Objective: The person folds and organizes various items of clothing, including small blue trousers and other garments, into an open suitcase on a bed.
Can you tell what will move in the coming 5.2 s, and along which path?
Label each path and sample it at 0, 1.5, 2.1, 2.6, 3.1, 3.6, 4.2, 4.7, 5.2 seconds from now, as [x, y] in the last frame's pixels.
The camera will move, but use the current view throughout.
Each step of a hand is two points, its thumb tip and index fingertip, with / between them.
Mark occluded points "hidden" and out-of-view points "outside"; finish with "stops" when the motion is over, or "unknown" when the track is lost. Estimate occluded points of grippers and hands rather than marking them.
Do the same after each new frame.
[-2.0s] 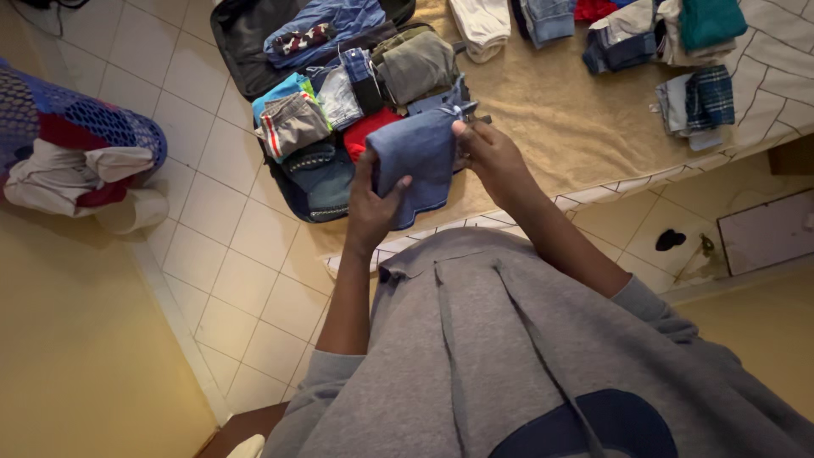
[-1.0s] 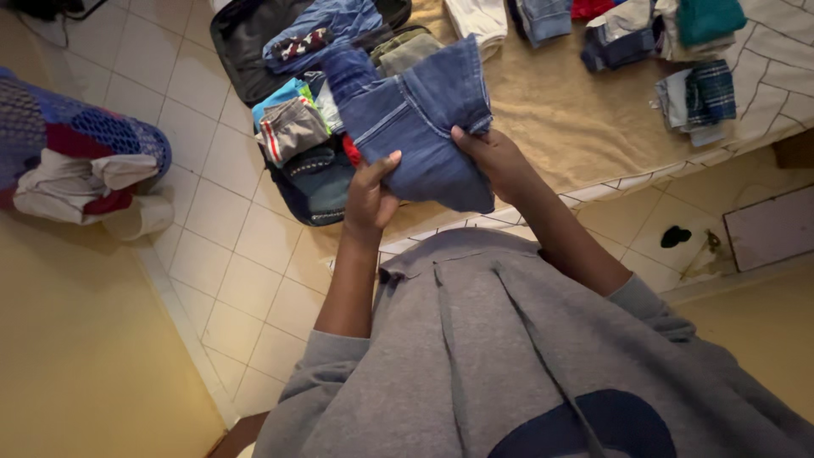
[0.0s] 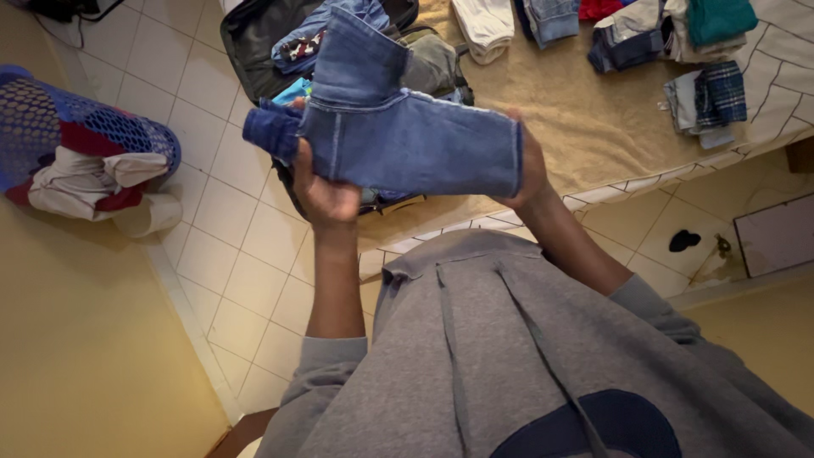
small blue denim jeans: [388, 134] [440, 136] [446, 123] [458, 135] [419, 160] [380, 157] [420, 129] [427, 141] [427, 171]
left hand: [302, 146]/[299, 108] [430, 157]/[422, 132] [507, 192]/[459, 123] [459, 172]/[445, 146] [378, 153]/[412, 141] [339, 145]/[372, 123] [325, 162]/[358, 135] [387, 157]/[390, 139] [399, 178]/[408, 163]
right hand: [505, 121]/[458, 130] [502, 110]/[445, 110] [501, 131]/[451, 118] [514, 117]/[466, 121] [494, 117]/[432, 128] [480, 136]/[449, 133] [522, 114]/[472, 98] [466, 135]/[474, 116] [452, 199]/[459, 113]

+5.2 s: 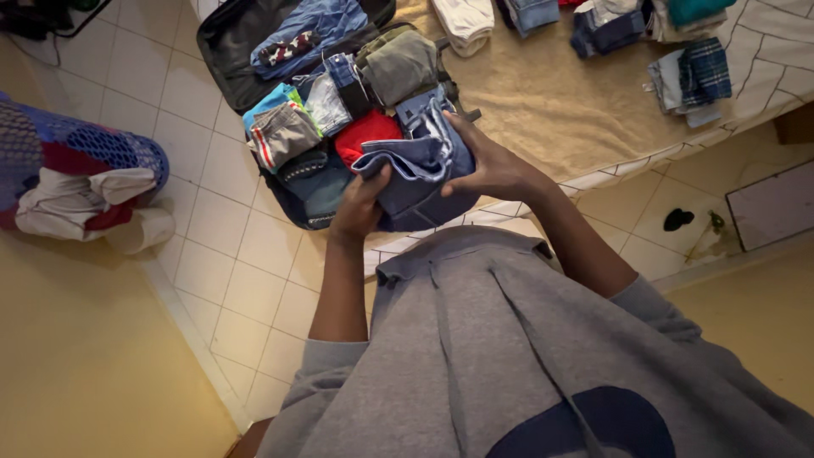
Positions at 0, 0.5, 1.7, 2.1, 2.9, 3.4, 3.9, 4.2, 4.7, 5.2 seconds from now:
small blue denim jeans: [417, 172] [424, 183] [465, 193] [478, 154] [612, 136] [662, 78] [635, 74] [619, 72] [622, 75] [611, 78]
left hand: [390, 180]/[398, 164] [394, 146]/[406, 137] [448, 198]/[440, 156] [447, 139]/[430, 133] [473, 170]/[468, 167] [512, 158]/[503, 156] [509, 163]/[501, 161] [506, 165]/[497, 163] [493, 177]/[484, 175] [486, 185]/[477, 183]
right hand: [442, 199]/[446, 111] [456, 205]/[428, 158] [450, 193]/[439, 167] [518, 162]/[473, 143] [628, 148]/[621, 141] [685, 77]/[674, 70] unknown

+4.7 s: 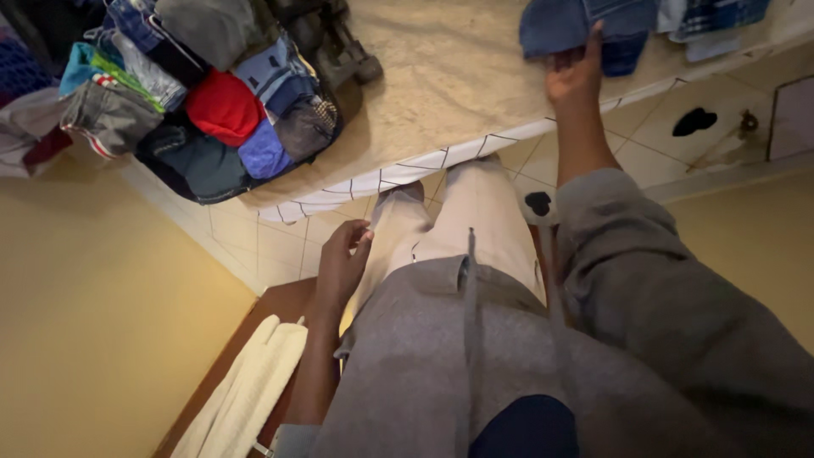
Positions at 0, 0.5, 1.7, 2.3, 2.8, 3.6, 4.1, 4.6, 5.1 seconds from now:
small blue denim jeans: [588, 25] [573, 27] [611, 14] stops
light blue trousers with navy waistband: [277, 76] [277, 76] [277, 76] [277, 76] [277, 76] [284, 72] [280, 77] [281, 129] [280, 146]
left hand: [370, 232]/[364, 222] [362, 242]/[358, 231] [279, 264]/[280, 253] [259, 251]/[261, 240] [252, 240]/[255, 228] [251, 241]/[253, 233] [251, 243]/[254, 234] [259, 240]/[263, 230] [263, 239]/[266, 228]
right hand: [606, 11]/[580, 12] [573, 27]/[578, 20] [409, 179]/[410, 179] [373, 147]/[377, 147] [356, 89]/[366, 85] [335, 42]/[354, 29] [337, 40]/[350, 36] [339, 116]/[348, 106] [336, 128]/[339, 117]

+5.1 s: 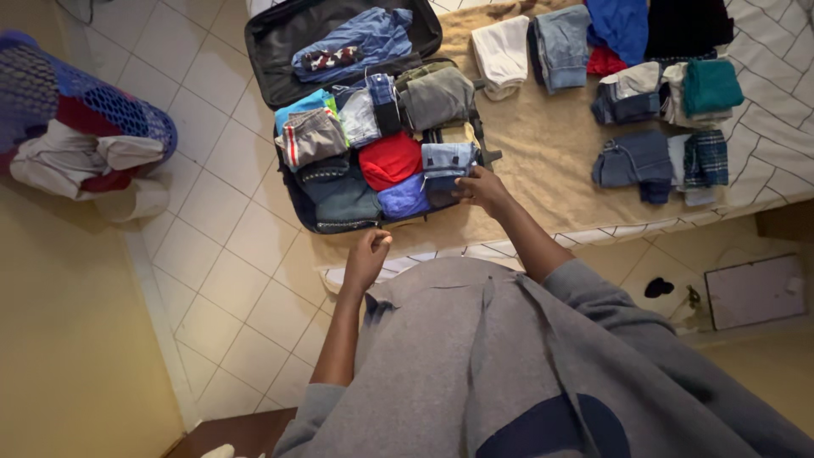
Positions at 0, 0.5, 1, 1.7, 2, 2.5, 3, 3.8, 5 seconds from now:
light blue trousers with navy waistband: [448, 167] [446, 144] [450, 147] [457, 164] [455, 164] [435, 171] [398, 155] [364, 174] [390, 187]
left hand: [389, 239]/[387, 234] [387, 243]/[385, 239] [391, 247]/[389, 244] [391, 248]/[389, 245] [391, 249]/[390, 246] [398, 207]/[375, 175] [397, 175]/[393, 160] [301, 164]/[327, 139] [370, 196]/[379, 185]
right hand: [458, 180]/[459, 175] [473, 132]/[468, 135] [480, 131]/[473, 135] [480, 165]/[476, 145] [480, 164]/[478, 147] [475, 153]/[467, 162] [479, 141]/[452, 144] [439, 223]/[435, 205] [488, 199]/[484, 192]

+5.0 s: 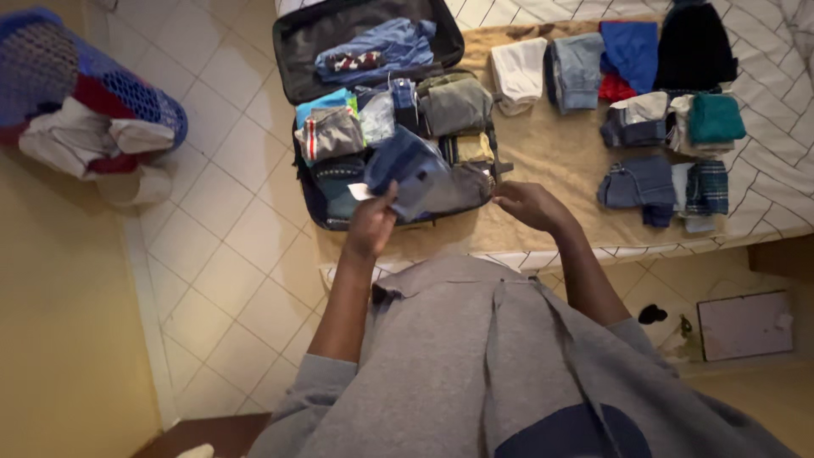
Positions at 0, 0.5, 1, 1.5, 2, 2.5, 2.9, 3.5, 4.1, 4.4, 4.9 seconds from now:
light blue trousers with navy waistband: [408, 173] [443, 184] [468, 172] [447, 178] [442, 182] [456, 184] [449, 194] [457, 190] [465, 194] [460, 195] [457, 194]
left hand: [385, 184]/[394, 175] [437, 183]/[439, 169] [447, 177]/[460, 168] [413, 172]/[413, 164] [397, 180]/[397, 175] [419, 201]/[407, 176] [416, 204]/[407, 186] [419, 218]/[416, 186] [413, 209]/[410, 192] [417, 217]/[404, 206] [411, 209]/[393, 206]
right hand: [498, 198]/[494, 192] [476, 194]/[466, 177] [483, 178]/[480, 164] [492, 172]/[488, 165] [508, 169]/[505, 157] [511, 174]/[511, 151] [503, 195]/[488, 169] [518, 188]/[511, 174] [528, 195]/[522, 183] stops

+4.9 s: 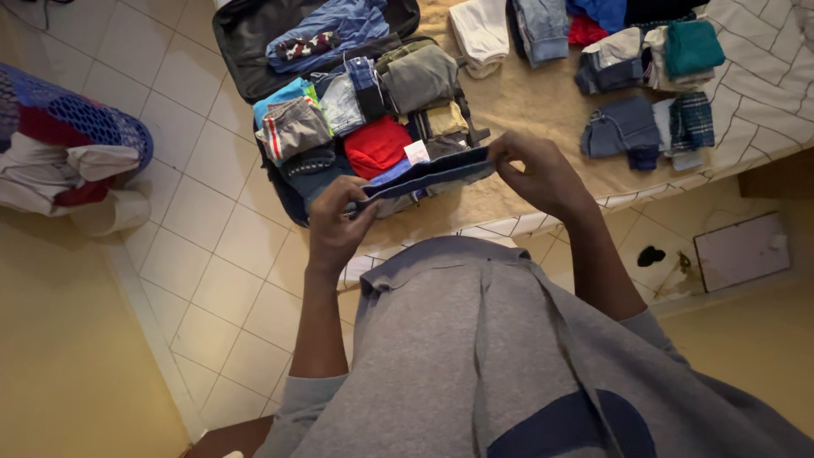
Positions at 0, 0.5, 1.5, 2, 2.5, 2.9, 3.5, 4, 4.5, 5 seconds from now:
light blue trousers with navy waistband: [426, 179] [383, 168] [408, 158] [402, 150] [409, 150] [420, 150] [422, 144] stops
left hand: [381, 202]/[361, 202] [343, 156]/[333, 156] [415, 194]/[422, 165] [394, 168]/[404, 167] [387, 153]/[388, 155] [405, 148]/[406, 154] stops
right hand: [497, 167]/[492, 156] [447, 207]/[438, 201] [410, 160]/[407, 174] [411, 174]/[406, 168] [418, 181]/[413, 176] [431, 181]/[426, 173] [433, 179]/[427, 170] stops

